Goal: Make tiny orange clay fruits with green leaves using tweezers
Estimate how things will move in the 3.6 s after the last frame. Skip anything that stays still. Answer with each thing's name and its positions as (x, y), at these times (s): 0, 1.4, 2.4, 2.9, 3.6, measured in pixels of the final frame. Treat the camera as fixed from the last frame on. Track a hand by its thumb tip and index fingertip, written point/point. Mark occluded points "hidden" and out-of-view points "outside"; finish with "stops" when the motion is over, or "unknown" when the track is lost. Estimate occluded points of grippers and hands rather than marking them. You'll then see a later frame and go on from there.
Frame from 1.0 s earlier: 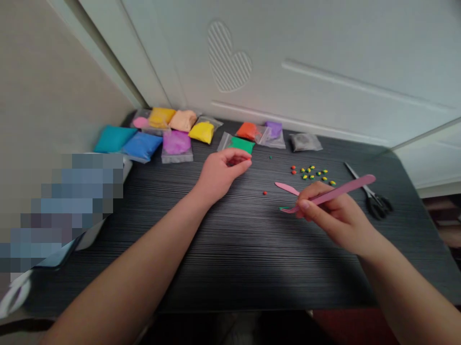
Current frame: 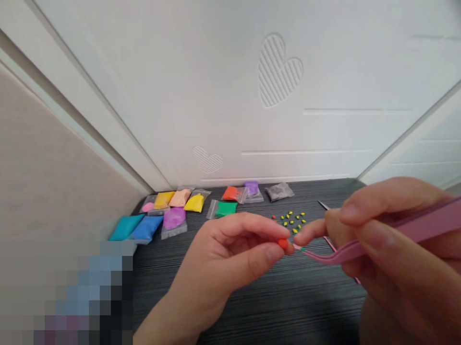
pink curved tweezers: (400, 230) (358, 219) (355, 220) (360, 218) (389, 214)
tiny orange clay fruit: (283, 245) (286, 247) (290, 248) (282, 241) (260, 227)
tiny green clay leaf: (303, 250) (292, 251) (293, 251) (289, 244) (264, 220)
left hand: (277, 251)/(285, 235) (287, 254)/(302, 242) (290, 253)/(305, 241) (280, 246)/(285, 234) (257, 231)/(259, 219)
right hand: (353, 233)/(333, 219) (338, 219)/(352, 226) unknown

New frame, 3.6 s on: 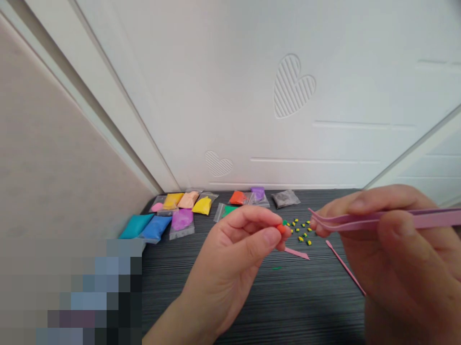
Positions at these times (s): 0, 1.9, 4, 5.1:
pink curved tweezers: (403, 219) (394, 257) hidden (385, 251)
tiny orange clay fruit: (280, 228) (290, 249) stops
tiny green clay leaf: (285, 222) (294, 243) (296, 248) hidden
left hand: (278, 232)/(279, 221) (285, 250)/(285, 238) (284, 256)/(289, 239) (288, 258)/(293, 236)

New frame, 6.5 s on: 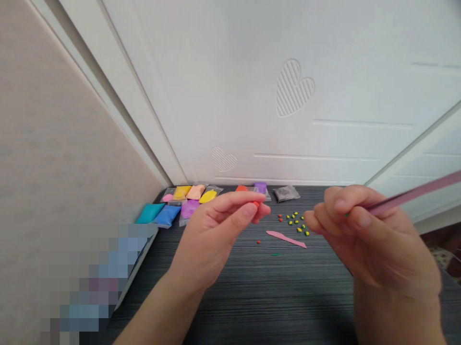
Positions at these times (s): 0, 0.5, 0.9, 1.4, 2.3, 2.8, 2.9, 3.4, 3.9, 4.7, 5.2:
pink curved tweezers: (395, 201) outside (419, 186) (352, 186) (350, 194) (357, 196) (357, 196) (364, 195) (374, 192) (382, 189) (382, 190)
tiny orange clay fruit: (256, 205) (246, 227) (242, 227) hidden hidden hidden hidden hidden hidden hidden hidden
tiny green clay leaf: (347, 215) outside outside hidden hidden hidden hidden hidden hidden hidden hidden
left hand: (255, 209)/(262, 200) (246, 230)/(247, 225) (245, 228)/(241, 226) stops
right hand: (349, 213)/(341, 209) outside outside (321, 183)/(312, 187) (324, 189)/(319, 201) (331, 191)/(324, 196) (337, 189)/(329, 199) (345, 194)/(337, 195) (365, 188)/(352, 195) (370, 172)/(358, 192) (367, 177)/(354, 189)

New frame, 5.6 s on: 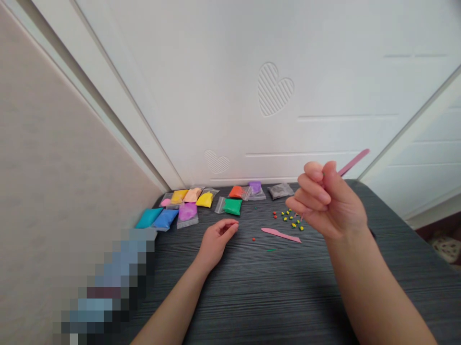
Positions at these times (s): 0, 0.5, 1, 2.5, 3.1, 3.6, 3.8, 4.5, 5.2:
pink curved tweezers: (339, 173) (334, 174) (329, 177) hidden (281, 257) (277, 272) (281, 274) (283, 282) (282, 282)
right hand: (330, 161)/(319, 181) (324, 169)/(317, 179) (317, 170)/(310, 187) (296, 157)/(291, 171) (264, 256)/(265, 257) (267, 269)/(263, 261) (271, 272)/(263, 257) (273, 278)/(263, 263) (273, 278)/(262, 263)

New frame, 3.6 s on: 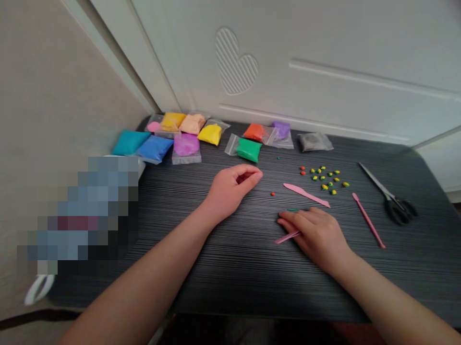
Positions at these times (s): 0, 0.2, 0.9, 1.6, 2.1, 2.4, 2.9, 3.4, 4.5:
pink curved tweezers: (297, 233) (303, 236) (303, 245) (302, 243) (301, 246) (305, 240) (318, 235) (300, 223) (349, 221)
right hand: (285, 227)/(280, 218) (289, 231)/(281, 215) (290, 237)/(279, 221) (290, 237)/(279, 220) (288, 239)/(277, 221) (292, 233)/(282, 213) (298, 226)/(293, 210) (288, 218)/(280, 208) (322, 212)/(323, 203)

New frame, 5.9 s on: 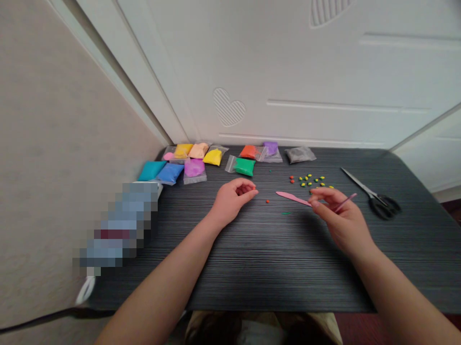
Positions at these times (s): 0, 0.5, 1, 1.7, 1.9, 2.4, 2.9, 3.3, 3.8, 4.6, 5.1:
pink curved tweezers: (334, 210) (337, 209) (343, 207) (340, 205) (335, 209) (337, 208) (336, 207) (338, 210) (327, 218) (335, 211) (336, 211)
right hand: (313, 204)/(312, 192) (316, 203)/(312, 194) (315, 205)/(312, 200) (317, 205)/(315, 208) (320, 202)/(319, 214) (323, 204)/(323, 215) (320, 207)/(321, 214) (321, 206)/(320, 214) (315, 209)/(317, 221) (319, 209)/(320, 211) (319, 209)/(317, 211)

